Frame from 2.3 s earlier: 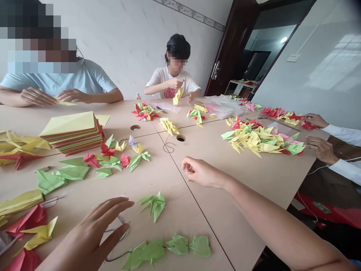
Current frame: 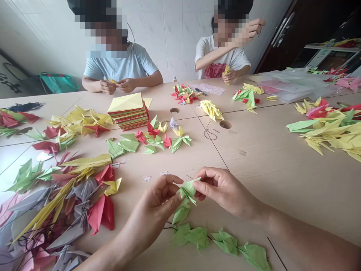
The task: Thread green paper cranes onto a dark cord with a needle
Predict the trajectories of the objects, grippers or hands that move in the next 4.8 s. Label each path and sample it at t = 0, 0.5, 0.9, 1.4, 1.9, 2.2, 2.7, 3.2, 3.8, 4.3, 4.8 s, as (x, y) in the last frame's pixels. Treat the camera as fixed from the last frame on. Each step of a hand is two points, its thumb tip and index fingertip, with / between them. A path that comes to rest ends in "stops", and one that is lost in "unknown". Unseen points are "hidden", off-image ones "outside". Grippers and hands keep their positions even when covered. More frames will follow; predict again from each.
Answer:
green paper cranes strung on a dark cord: (217, 242) (217, 242) (217, 242) (217, 242) (220, 239) (208, 211) (200, 196) (200, 197) (188, 210) (196, 209) (197, 208)
green paper crane: (188, 190) (192, 198) (197, 181) (191, 180) (191, 180) (191, 180) (191, 180) (191, 180) (191, 180) (191, 180) (180, 194)
green paper crane: (180, 214) (180, 214) (180, 214) (179, 203) (179, 201) (179, 200) (161, 191) (161, 191) (161, 191) (161, 191) (168, 196)
thin metal needle: hidden hidden hidden (209, 155) (219, 175) (225, 187) hidden hidden hidden hidden (197, 176)
left hand: (186, 191)/(184, 186) (186, 195)/(179, 200) (178, 199)/(182, 197) (174, 194)/(177, 197) (192, 240)/(198, 226) (186, 214)/(188, 206) (171, 207)/(173, 199) (168, 212)/(169, 206) (177, 221)/(176, 215) (163, 200)/(163, 178) (178, 213)/(183, 197)
right hand: (190, 187)/(193, 189) (187, 200)/(197, 203) (197, 178)/(204, 186) (209, 166)/(206, 165) unknown

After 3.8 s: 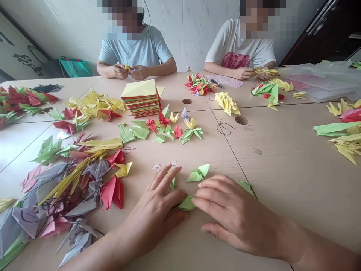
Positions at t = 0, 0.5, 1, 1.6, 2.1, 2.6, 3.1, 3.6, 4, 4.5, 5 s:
green paper cranes strung on a dark cord: (195, 201) (203, 200) (204, 200) (206, 196) (206, 196) (206, 196) (209, 192) (210, 194) (209, 197) (221, 192) (252, 186)
green paper crane: (199, 173) (199, 173) (187, 185) (179, 188) stops
green paper crane: (172, 183) (172, 183) (176, 185) (166, 186) (166, 186) (166, 186) (166, 186) (166, 186) (166, 186) (166, 191) (162, 193)
green paper crane: (160, 139) (160, 139) (160, 139) (157, 140) (158, 158) (159, 153) (159, 155) (162, 159) stops
thin metal needle: hidden hidden (208, 169) (215, 160) (225, 151) hidden hidden hidden hidden hidden hidden
left hand: (183, 209)/(182, 204) (170, 188)/(172, 166) (184, 202)/(190, 187) (156, 144)/(164, 137) (162, 160)/(160, 156) (162, 150)/(161, 150) (154, 156)/(162, 151) (175, 178)/(180, 174) (173, 181)/(179, 178) (172, 201)/(177, 184) (170, 199)/(174, 190)
right hand: (203, 221)/(195, 205) (202, 214)/(195, 186) (215, 204)/(205, 178) (218, 186)/(210, 167) (229, 168)/(218, 158) (243, 160)/(230, 152) (248, 188)/(237, 177) (246, 194)/(234, 186) (227, 199)/(220, 192) (216, 201)/(211, 198) (183, 191)/(179, 180)

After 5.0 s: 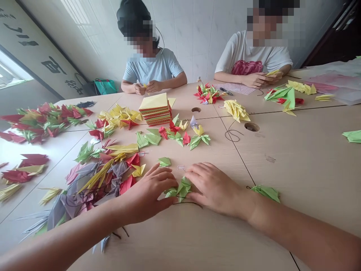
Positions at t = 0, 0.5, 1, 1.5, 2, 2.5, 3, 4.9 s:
green paper cranes strung on a dark cord: (261, 193) (235, 198) (235, 198) (235, 198) (235, 198) (235, 198) (235, 198) (245, 180)
green paper crane: (184, 188) (198, 198) (201, 204) stops
green paper crane: (171, 193) (182, 203) (182, 207) stops
green paper crane: (199, 140) (199, 140) (199, 140) (199, 140) (204, 137) (185, 148) (175, 165) (175, 165)
thin metal needle: hidden hidden (240, 159) hidden hidden hidden (238, 164) (264, 165)
left hand: (177, 198)/(181, 190) (176, 193)/(182, 198) (169, 175)/(178, 177) (194, 147)/(193, 141) (208, 141)/(208, 134) (182, 144)/(189, 145) (183, 199)/(188, 190) (173, 202)/(182, 186)
right hand: (190, 193)/(187, 182) (208, 188)/(206, 195) (242, 175)/(234, 170) (245, 169)/(235, 166) (250, 163)/(239, 161) (251, 163)/(239, 163) (241, 176)/(232, 175) (263, 186)/(254, 173)

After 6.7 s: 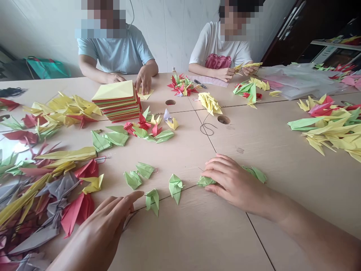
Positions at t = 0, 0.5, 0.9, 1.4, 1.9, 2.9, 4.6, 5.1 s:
green paper cranes strung on a dark cord: (223, 178) (239, 178) (244, 181) (244, 181) (250, 181) (246, 182) (220, 184) (236, 185)
green paper crane: (175, 187) (175, 187) (176, 183) (155, 178) (167, 170) stops
thin metal needle: hidden hidden hidden (204, 211) (209, 192) (218, 209) hidden hidden
left hand: (124, 214)/(140, 200) (127, 217)/(144, 194) (140, 219)/(148, 188) (146, 191)/(151, 190) (164, 244)/(172, 234) (196, 215)/(196, 226) (190, 244)/(193, 242) (190, 225)/(188, 231)
right hand: (208, 186)/(204, 180) (182, 194)/(176, 179) (176, 181)/(180, 191) (189, 199)/(180, 200) (206, 193)/(203, 175) (208, 212)/(213, 219) unknown

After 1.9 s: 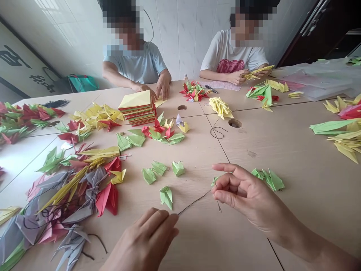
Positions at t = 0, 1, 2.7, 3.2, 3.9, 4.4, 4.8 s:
green paper cranes strung on a dark cord: (257, 181) (250, 180) (225, 180) (239, 181) (252, 178) (248, 181) (248, 180)
thin metal needle: (216, 188) (222, 201) hidden hidden hidden (203, 200) (202, 196)
left hand: (174, 231)/(182, 224) (202, 204)/(203, 215) (196, 219)/(199, 225) (196, 209)/(195, 216) (200, 209)/(200, 222) (200, 206)/(199, 218) (198, 201)/(195, 210)
right hand: (213, 189)/(211, 173) (213, 203)/(218, 210) unknown

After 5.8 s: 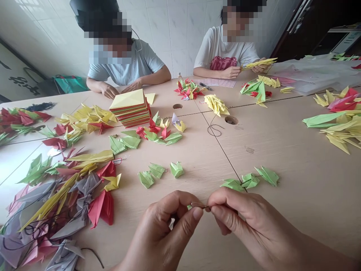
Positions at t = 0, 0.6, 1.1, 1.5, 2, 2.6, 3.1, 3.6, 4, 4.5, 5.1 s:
green paper cranes strung on a dark cord: (247, 181) (248, 181) (250, 181) (248, 181) (250, 180) (229, 194) (238, 187) (238, 189) (239, 189) (246, 184) (248, 183)
thin metal needle: (202, 206) (206, 212) (210, 215) (224, 202) (252, 229) hidden hidden (204, 210) (200, 208) (194, 205) (192, 193)
left hand: (204, 205)/(204, 221) (199, 204)/(198, 220) (209, 215)/(203, 233) (202, 205)/(194, 229) (212, 226)/(204, 253) (209, 220)/(197, 248) (208, 213)/(197, 239) (206, 212)/(206, 218) (206, 212)/(203, 231) (186, 194)/(185, 211) (187, 190)/(177, 192)
right hand: (213, 207)/(217, 225) (215, 209)/(215, 223) (219, 210)/(222, 225) (220, 204)/(216, 199) (215, 209)/(225, 222) (221, 189)/(212, 183) (223, 206)/(210, 215) (213, 216)/(221, 239) (215, 223)/(215, 241) (213, 214)/(195, 202) (206, 203)/(206, 216)

